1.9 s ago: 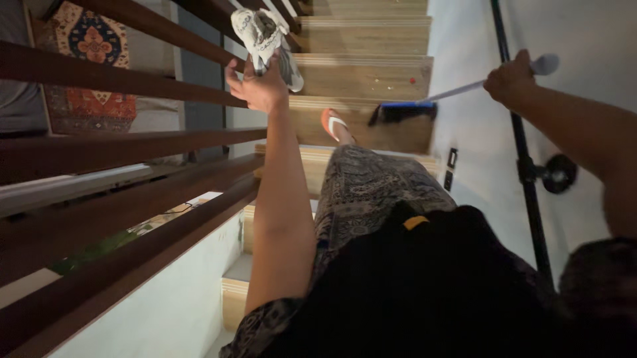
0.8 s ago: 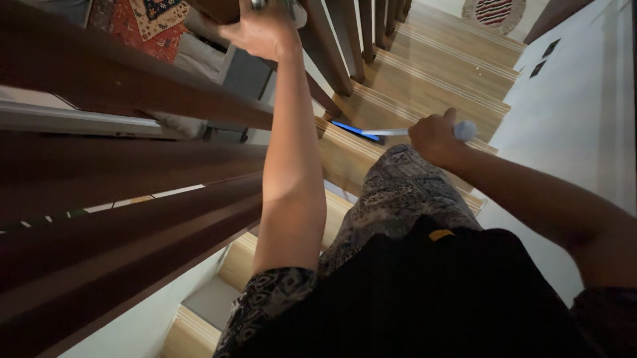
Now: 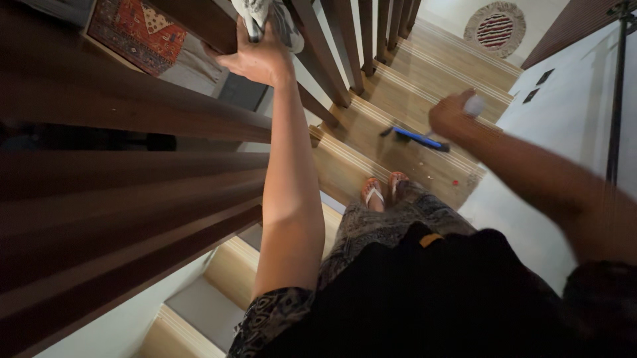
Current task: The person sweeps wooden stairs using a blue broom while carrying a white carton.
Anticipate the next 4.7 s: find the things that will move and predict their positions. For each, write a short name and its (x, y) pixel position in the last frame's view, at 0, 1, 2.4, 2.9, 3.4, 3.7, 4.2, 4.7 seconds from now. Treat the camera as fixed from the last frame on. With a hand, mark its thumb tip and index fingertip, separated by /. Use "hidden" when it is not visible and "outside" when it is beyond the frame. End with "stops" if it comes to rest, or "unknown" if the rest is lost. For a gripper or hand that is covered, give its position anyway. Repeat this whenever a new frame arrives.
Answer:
blue broom: (434, 133) (451, 113) (451, 124) (407, 136) (468, 118) (402, 158) (531, 208) (525, 196)
white cloth and carton bundle: (267, 16) hidden outside outside outside (417, 37) (438, 46) (426, 43)
left hand: (267, 20)/(242, 19) outside outside outside outside (414, 17)/(405, 1) (438, 39)/(435, 22) (420, 46)/(423, 28)
right hand: (429, 141)/(431, 137) (477, 116)/(478, 117) (489, 126)/(486, 125) (440, 140)/(442, 139) (511, 155)/(511, 150) (440, 194)/(440, 190) (577, 239)/(572, 243) (564, 221)/(563, 225)

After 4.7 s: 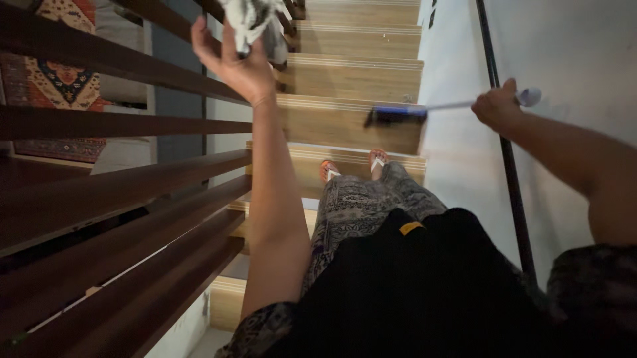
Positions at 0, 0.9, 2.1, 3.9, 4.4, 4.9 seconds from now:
blue broom: (448, 106) (417, 85) (311, 85) (330, 58) (293, 72) (346, 92)
white cloth and carton bundle: (255, 24) (254, 41) hidden hidden hidden hidden
left hand: (254, 29)/(238, 13) (254, 48)/(235, 37) unknown
right hand: (490, 112)/(491, 116) (463, 78)/(464, 76) (338, 74)/(347, 75) (351, 54)/(350, 46) (326, 78)/(328, 75) (401, 101)/(401, 99)

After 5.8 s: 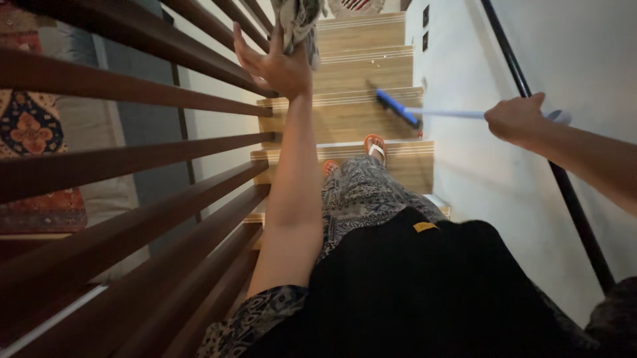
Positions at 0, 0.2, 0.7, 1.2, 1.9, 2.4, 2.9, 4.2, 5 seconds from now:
blue broom: (453, 113) (452, 123) (447, 129) (439, 92) (433, 58) (437, 116) (380, 72) (302, 100) (327, 90)
white cloth and carton bundle: (299, 24) (308, 24) (293, 43) (282, 38) (284, 31) (203, 32) (96, 37) (70, 82) (98, 46)
left hand: (300, 32)/(283, 21) (309, 40)/(291, 27) (296, 62)/(281, 50) (288, 61)/(272, 49) (290, 52)/(274, 38) (222, 51)/(203, 46) (104, 50)/(76, 52) (80, 89)/(26, 97) (91, 57)/(46, 48)
right hand: (510, 127)/(506, 132) (502, 132)/(497, 132) (491, 121)/(492, 127) (483, 80)/(486, 85) (481, 69)/(479, 75) (490, 90)/(492, 97) (422, 62)/(423, 70) (322, 87)/(319, 83) (348, 77)/(352, 79)

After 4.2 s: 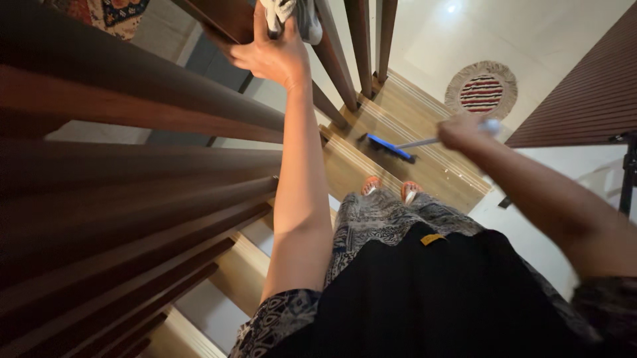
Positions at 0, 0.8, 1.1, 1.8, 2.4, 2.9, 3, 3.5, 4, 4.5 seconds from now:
blue broom: (420, 143) (446, 149) (424, 150) (507, 205) (444, 188) (549, 212) (536, 223) (541, 211) (542, 208) (516, 210)
white cloth and carton bundle: (291, 16) (349, 9) hidden hidden (359, 28) (451, 62) (455, 62) (435, 63) (423, 59) (435, 61)
left hand: (289, 25)/(256, 6) (331, 12)/outside unknown
right hand: (448, 145)/(447, 140) (474, 152)/(475, 155) (476, 169)/(474, 170) (558, 237)/(557, 234) (480, 223)/(479, 218) (609, 247)/(601, 246) (604, 252)/(595, 253) (589, 239)/(582, 243) (583, 237)/(575, 242) (576, 217)/(567, 217)

